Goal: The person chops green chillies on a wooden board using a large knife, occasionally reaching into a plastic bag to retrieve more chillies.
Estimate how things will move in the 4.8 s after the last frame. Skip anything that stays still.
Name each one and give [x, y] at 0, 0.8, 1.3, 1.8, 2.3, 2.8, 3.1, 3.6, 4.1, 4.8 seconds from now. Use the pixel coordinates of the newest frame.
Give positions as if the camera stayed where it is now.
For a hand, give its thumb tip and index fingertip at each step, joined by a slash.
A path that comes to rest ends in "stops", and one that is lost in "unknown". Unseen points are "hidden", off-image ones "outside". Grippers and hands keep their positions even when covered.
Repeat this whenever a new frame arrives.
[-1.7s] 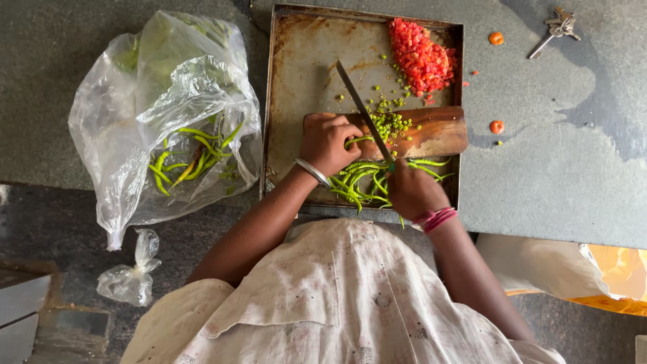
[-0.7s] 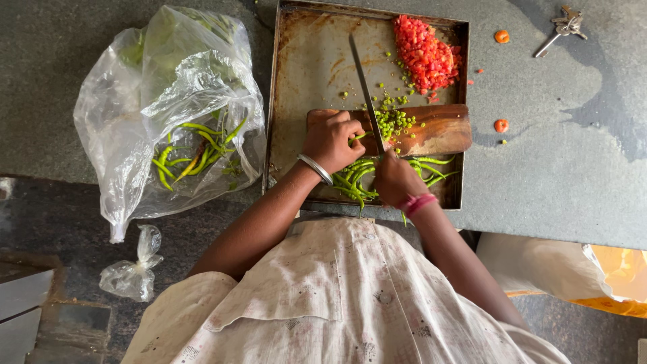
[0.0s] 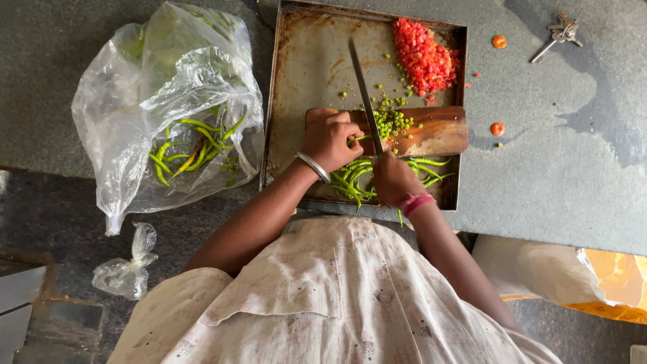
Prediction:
large knife with green handle: [369, 109] [364, 103] [369, 115] [365, 109] [365, 112] [362, 118] [363, 118] [374, 124] [369, 126] [369, 122]
left hand: [355, 142]/[356, 139] [357, 145]/[358, 140] [359, 143]/[359, 138] [360, 145]/[357, 144] [362, 146]/[358, 142] [360, 142]/[359, 138] [367, 150]/[358, 140] [365, 145]/[363, 136] stops
right hand: [373, 160]/[384, 161] [375, 176]/[380, 168] [374, 184]/[385, 175] [374, 194]/[379, 174] [380, 174]/[388, 169] [380, 184]/[387, 185] [384, 163]/[393, 163] [393, 165]/[404, 162] [391, 182]/[399, 170] [386, 175]/[397, 169]

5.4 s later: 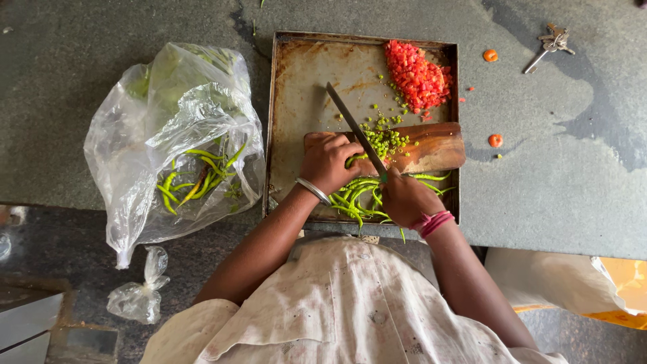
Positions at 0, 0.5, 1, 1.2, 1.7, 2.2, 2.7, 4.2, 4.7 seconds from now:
large knife with green handle: [362, 138] [355, 123] [358, 140] [350, 125] [356, 134] [351, 128] [356, 140] [355, 135] [347, 121]
left hand: [358, 164]/[360, 155] [356, 164]/[359, 158] [355, 161]/[354, 156] [353, 163]/[350, 160] [359, 163]/[353, 158] [355, 160]/[350, 158] [368, 172]/[344, 165] [355, 167]/[345, 163] [355, 167]/[346, 165]
right hand: [384, 188]/[393, 179] [377, 186]/[386, 173] [383, 193]/[392, 185] [374, 186]/[383, 173] [373, 198]/[387, 181] [372, 187]/[382, 175] [379, 196]/[389, 183] [379, 192]/[388, 184] [371, 188]/[380, 169]

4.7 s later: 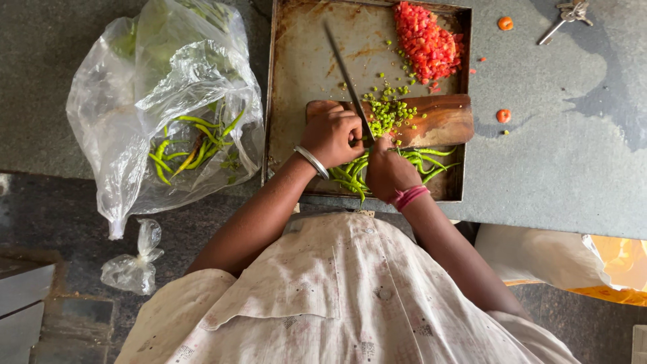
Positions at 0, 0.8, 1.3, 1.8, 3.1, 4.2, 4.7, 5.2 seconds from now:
large knife with green handle: [354, 92] [358, 110] [353, 102] [354, 103] [411, 94] [382, 108] [367, 115] [371, 116]
green chilli: hidden hidden hidden hidden hidden [344, 131] [362, 140] [371, 140]
left hand: [361, 141]/[352, 139] [361, 143]/[354, 141] [360, 144]/[352, 144] [361, 147]/[350, 144] [372, 179]/[364, 180] [334, 134]/[338, 125] [356, 144]/[362, 138] [359, 143]/[359, 146]
right hand: [376, 164]/[386, 145] [380, 166]/[391, 158] [379, 164]/[387, 156] [374, 164]/[384, 153] [425, 156]/[431, 154] [404, 165]/[411, 163] [396, 169]/[407, 154] [397, 169]/[408, 163]

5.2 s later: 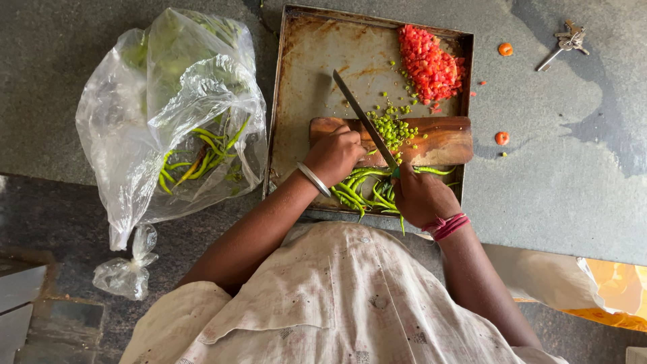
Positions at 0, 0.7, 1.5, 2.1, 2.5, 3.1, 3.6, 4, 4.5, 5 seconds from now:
large knife with green handle: [370, 128] [367, 117] [366, 119] [369, 124] [369, 125] [365, 108] [360, 117] [364, 126] [361, 120] [360, 113]
green chilli: [369, 152] [371, 153] [370, 151] [356, 146] [368, 148] [366, 156] [360, 150] [363, 151] [359, 151] [352, 151]
left hand: [357, 154]/[357, 158] [364, 155]/[364, 154] [366, 154]/[363, 155] [351, 151]/[354, 130] [355, 151]/[355, 154] [364, 157]/[366, 156] [369, 155]/[368, 131] [356, 151]/[354, 147] stops
right hand: [395, 181]/[405, 175] [383, 175]/[393, 168] [384, 181]/[393, 176] [383, 182]/[394, 165] [390, 188]/[396, 169] [373, 181]/[387, 161] [379, 180]/[389, 163] [390, 187]/[403, 175] [382, 185]/[394, 174] [369, 186]/[381, 166]

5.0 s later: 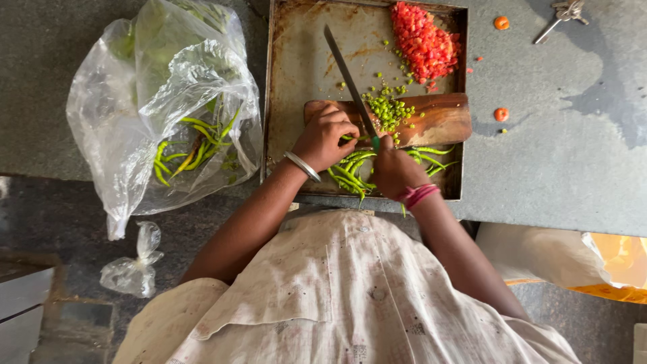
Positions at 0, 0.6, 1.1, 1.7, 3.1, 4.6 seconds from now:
right hand: [370, 172]/[381, 152] [376, 173]/[392, 150] [382, 177]/[391, 156] [372, 172]/[385, 156] [369, 164]/[384, 153] [382, 169]/[394, 172]

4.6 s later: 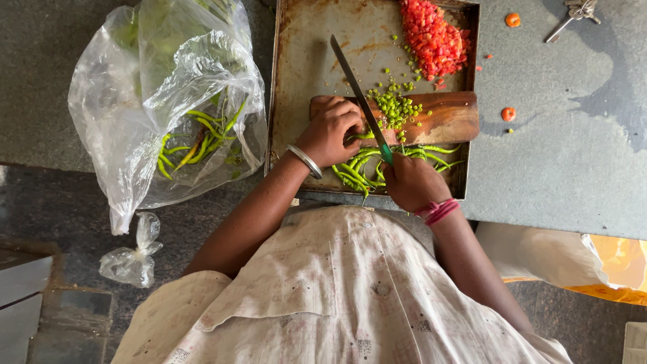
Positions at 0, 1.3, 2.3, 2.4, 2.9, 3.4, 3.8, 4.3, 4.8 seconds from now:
large knife with green handle: [365, 106] [365, 112] [356, 97] [360, 105] [357, 101] [357, 98] [357, 95] [357, 89] [359, 98]
right hand: [385, 167]/[396, 170] [384, 171]/[395, 177] [376, 157]/[386, 162] [380, 162]/[394, 169] [375, 162]/[387, 180] [369, 162]/[379, 179] [364, 160]/[375, 174] [366, 151]/[374, 166] [372, 157]/[380, 177]

